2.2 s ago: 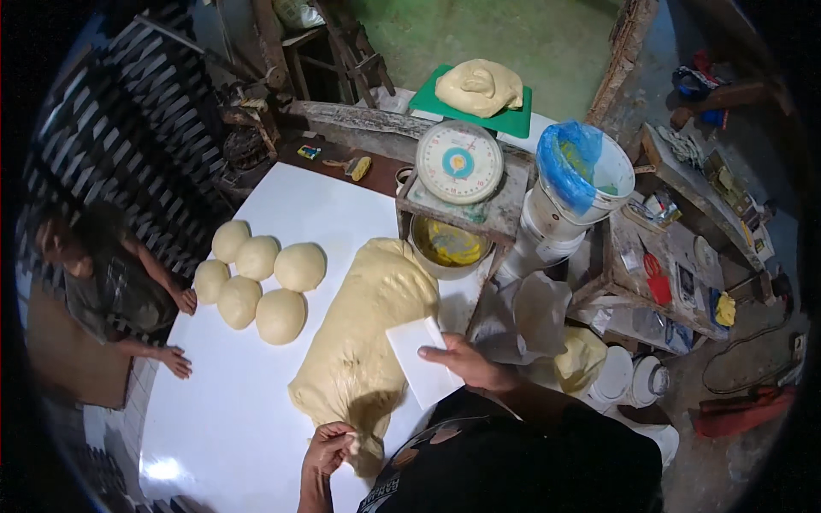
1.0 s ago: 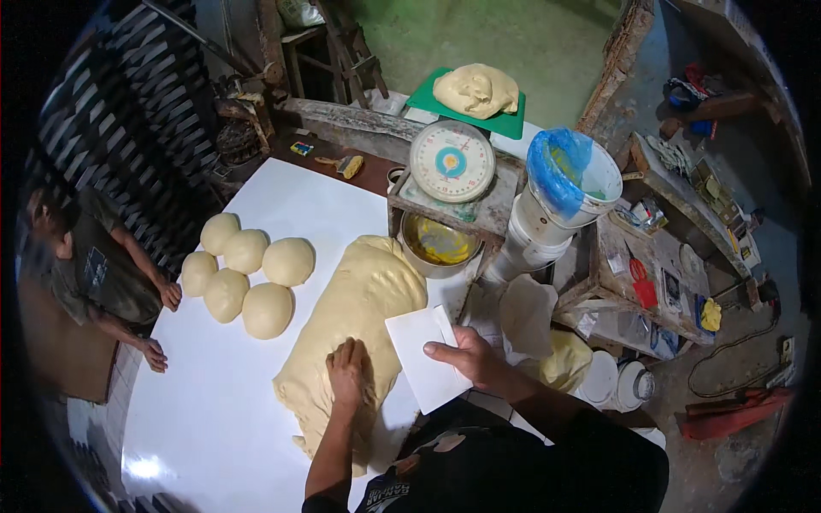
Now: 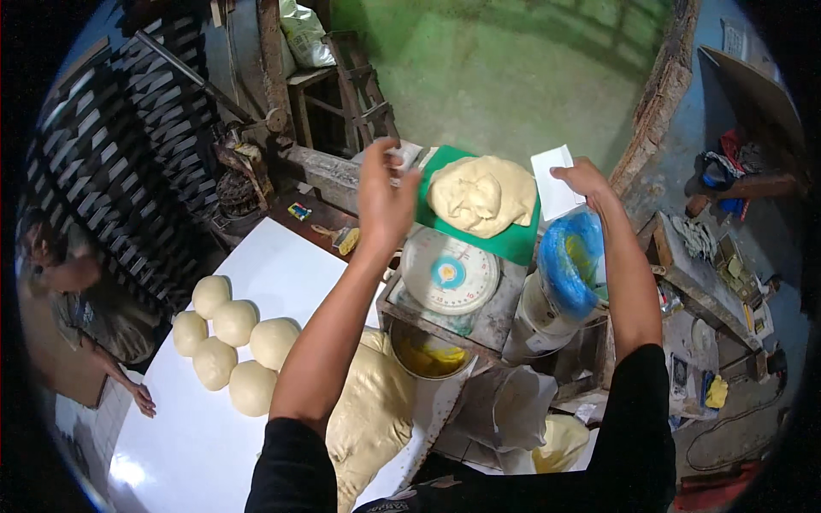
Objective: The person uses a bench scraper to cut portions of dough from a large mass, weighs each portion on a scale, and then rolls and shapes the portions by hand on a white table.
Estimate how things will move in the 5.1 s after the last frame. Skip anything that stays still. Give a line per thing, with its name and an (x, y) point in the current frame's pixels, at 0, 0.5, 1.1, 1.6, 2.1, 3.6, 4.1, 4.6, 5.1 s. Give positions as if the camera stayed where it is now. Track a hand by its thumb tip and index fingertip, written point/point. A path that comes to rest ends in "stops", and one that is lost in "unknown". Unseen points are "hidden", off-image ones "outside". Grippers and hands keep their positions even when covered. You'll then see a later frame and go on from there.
white plastic bench scraper: (557, 182) (386, 268) (280, 485) (331, 492) outside (439, 427) (387, 484) (508, 220) (419, 192)
large dough mass: (369, 410) (369, 410) (341, 420) (352, 419) stops
dough portion: (481, 195) (317, 275) (160, 408) stops
dough portion: hidden hidden hidden outside outside (470, 188) stops
left hand: (422, 174)/(401, 141) (248, 316)/(281, 282) (303, 490)/(281, 489) outside outside (343, 211)/(327, 178) outside/(301, 506) (403, 282)/(386, 251) (404, 288)/(403, 270)
right hand: (554, 172)/(554, 172) (376, 238)/(344, 257) (289, 487)/(290, 481) (326, 493)/(331, 482) outside/(337, 512) (441, 418)/(431, 422) (382, 487)/(380, 469) (509, 221)/(512, 196) (444, 215)/(447, 202)

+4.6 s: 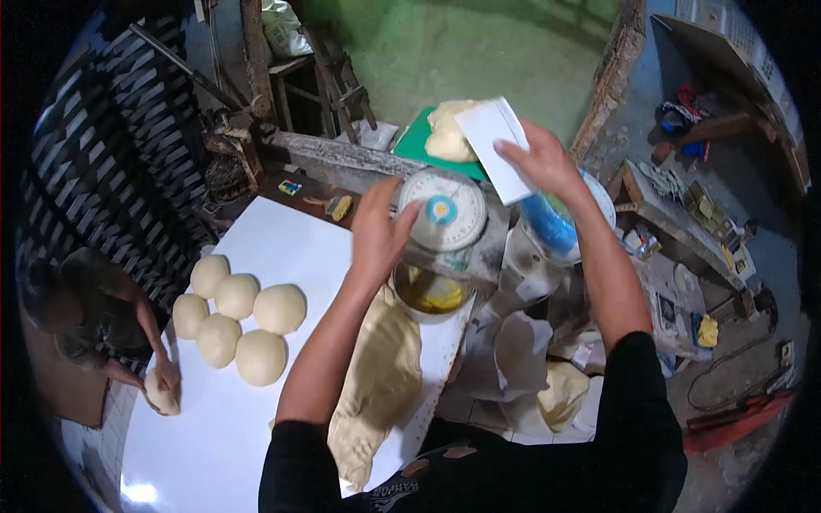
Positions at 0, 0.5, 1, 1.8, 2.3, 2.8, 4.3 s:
white plastic bench scraper: (496, 149) (419, 139) (353, 459) (539, 132) (413, 144) (357, 424) (332, 421)
dough portion: (452, 131) (452, 131) (452, 131) (452, 131) (368, 173) (229, 485) (160, 393)
left hand: (415, 204)/(400, 178) (417, 206)/(416, 192) (282, 492)/(266, 484) (394, 206)/(384, 176) (318, 176)/(363, 154) (226, 499)/(212, 499) (286, 447)/(264, 434)
right hand: (498, 148)/(498, 132) (442, 156)/(443, 146) (366, 466)/(364, 455) (538, 123)/(536, 122) (414, 129)/(397, 131) (352, 417)/(351, 420) (319, 416)/(329, 407)

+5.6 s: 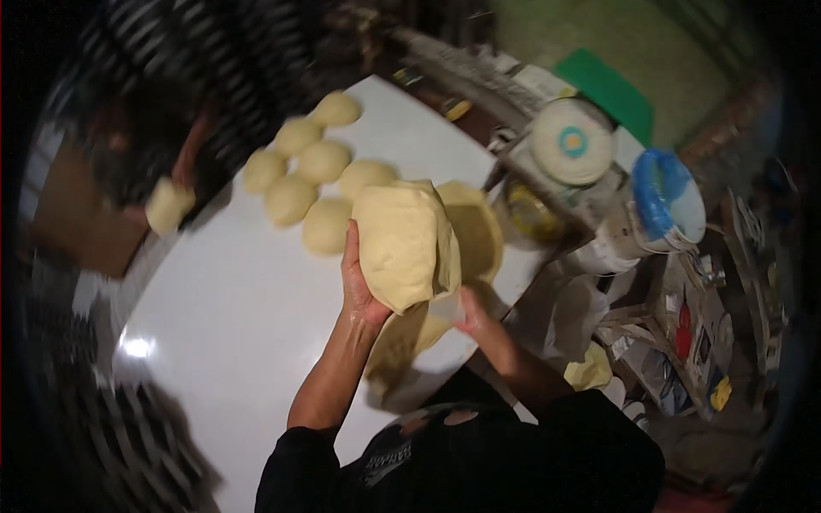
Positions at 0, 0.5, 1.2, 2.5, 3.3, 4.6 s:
white plastic bench scraper: (445, 312) (509, 307) (480, 350) (408, 343) (498, 302) (651, 105)
dough portion: (405, 244) (616, 86) (609, 79) (609, 79) (609, 79) (613, 89)
left hand: (353, 221)/(398, 207) (608, 48)/(612, 64) (384, 404)/(386, 398) (366, 294)/(351, 281) (490, 203)/(481, 161) (568, 42)/(572, 55)
right hand: (452, 276)/(437, 279) (520, 314)/(505, 300) (482, 339)/(474, 337) (400, 336)/(402, 330) (499, 298)/(495, 294) (640, 93)/(635, 93)

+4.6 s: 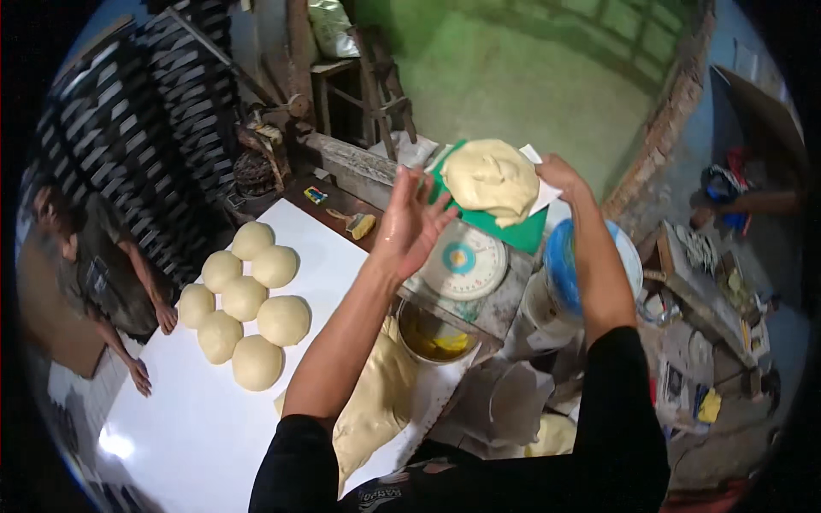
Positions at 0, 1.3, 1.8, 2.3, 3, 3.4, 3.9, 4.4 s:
white plastic bench scraper: (540, 178) (281, 420) (319, 434) (343, 474) (417, 396) (423, 392) (415, 465) (389, 466)
large dough mass: (372, 400) (339, 398) (349, 393) stops
dough portion: (490, 180) (135, 354) stops
dough portion: hidden hidden (342, 496) (325, 495) (482, 174) stops
left hand: (400, 168)/(424, 167) (319, 466)/(318, 460) outside/(324, 510) (295, 509)/(291, 495) (459, 124)/(467, 134) (453, 143)/(430, 118) outside (360, 458)/(352, 452)
right hand: (524, 170)/(521, 171) (291, 419)/(288, 412) (315, 434)/(321, 426) (331, 476)/(340, 473) (416, 387)/(411, 389) (426, 382)/(417, 385) (410, 462)/(407, 460) (387, 467)/(391, 460)

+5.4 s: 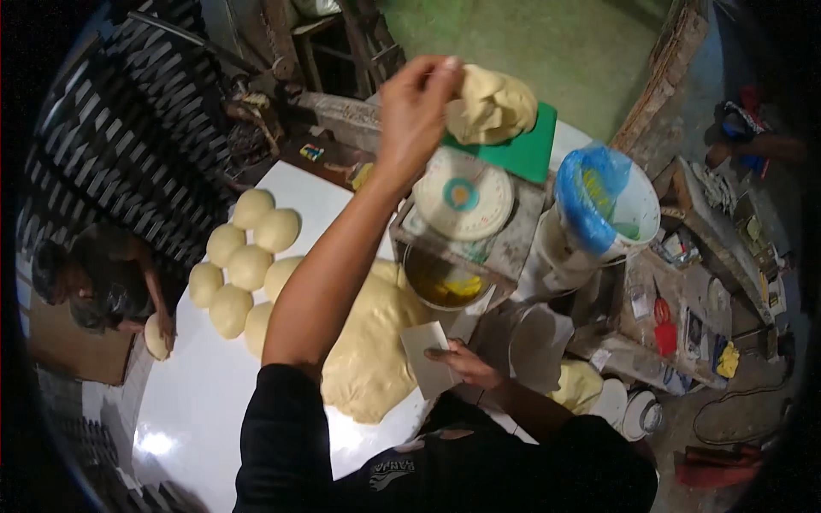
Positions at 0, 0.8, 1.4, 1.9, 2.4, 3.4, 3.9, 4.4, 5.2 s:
white plastic bench scraper: (430, 358) (386, 398) (566, 128) (442, 110) (334, 342) (357, 360) (346, 367) (343, 370) (446, 337)
dough portion: (490, 105) (490, 105) (490, 105) (391, 120) (239, 429) (167, 350) stops
dough portion: hidden hidden hidden hidden hidden (303, 415) (304, 432) (287, 402) (491, 105)
left hand: (455, 65)/(461, 69) (333, 446)/(316, 431) (357, 287)/(346, 240) (325, 125)/(380, 106) (236, 424)/(212, 418) (312, 400)/(287, 384) (312, 425)/(308, 424) (275, 394)/(291, 379) (453, 90)/(419, 64)
right hand: (427, 352)/(421, 349) (383, 397)/(381, 384) (564, 122)/(570, 115) (439, 91)/(428, 90) (321, 333)/(321, 326) (341, 352)/(353, 345) (337, 363)/(347, 360) (335, 364)/(336, 368) (447, 324)/(440, 328)

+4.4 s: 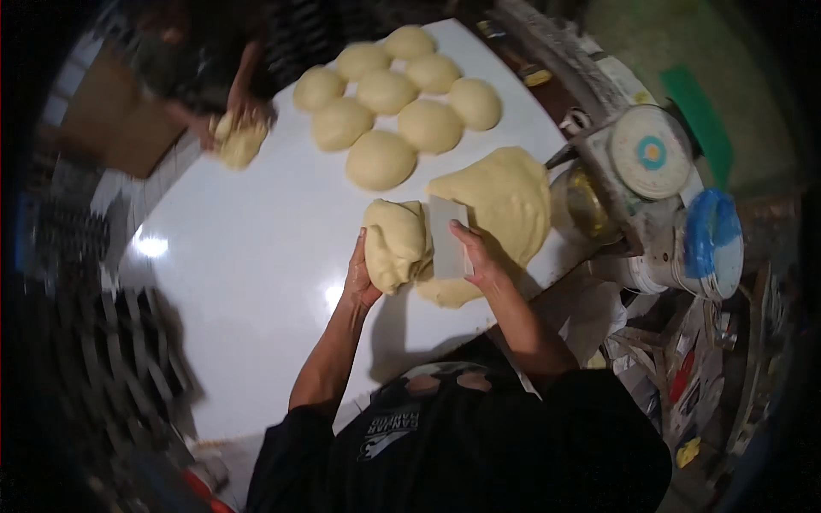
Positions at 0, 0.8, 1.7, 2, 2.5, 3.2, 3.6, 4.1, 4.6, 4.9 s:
white plastic bench scraper: (449, 237) (569, 260) (485, 332) (536, 313) (734, 152) (521, 216) (442, 216) (474, 252) (476, 282) (465, 275)
dough portion: (395, 244) (715, 113) (715, 113) (715, 113) (715, 113) (297, 266) (285, 283) stops
dough portion: hidden hidden hidden hidden hidden hidden hidden (450, 296) (434, 315) (423, 288)
left hand: (366, 230)/(388, 221) (701, 81)/(680, 40) (453, 303)/(439, 301) (441, 304)/(429, 305) (686, 100)/(674, 79) (297, 253)/(284, 249) (456, 241)/(428, 229) (423, 297)/(432, 297) (407, 336)/(383, 323) (391, 271)/(403, 258)
right hand: (447, 228)/(440, 232) (578, 248)/(565, 248) (485, 327)/(480, 321) (544, 310)/(545, 297) (733, 138)/(730, 139) (523, 203)/(515, 192) (451, 226)/(457, 222) (466, 243)/(470, 230) (466, 285)/(473, 276) (459, 267)/(453, 267)

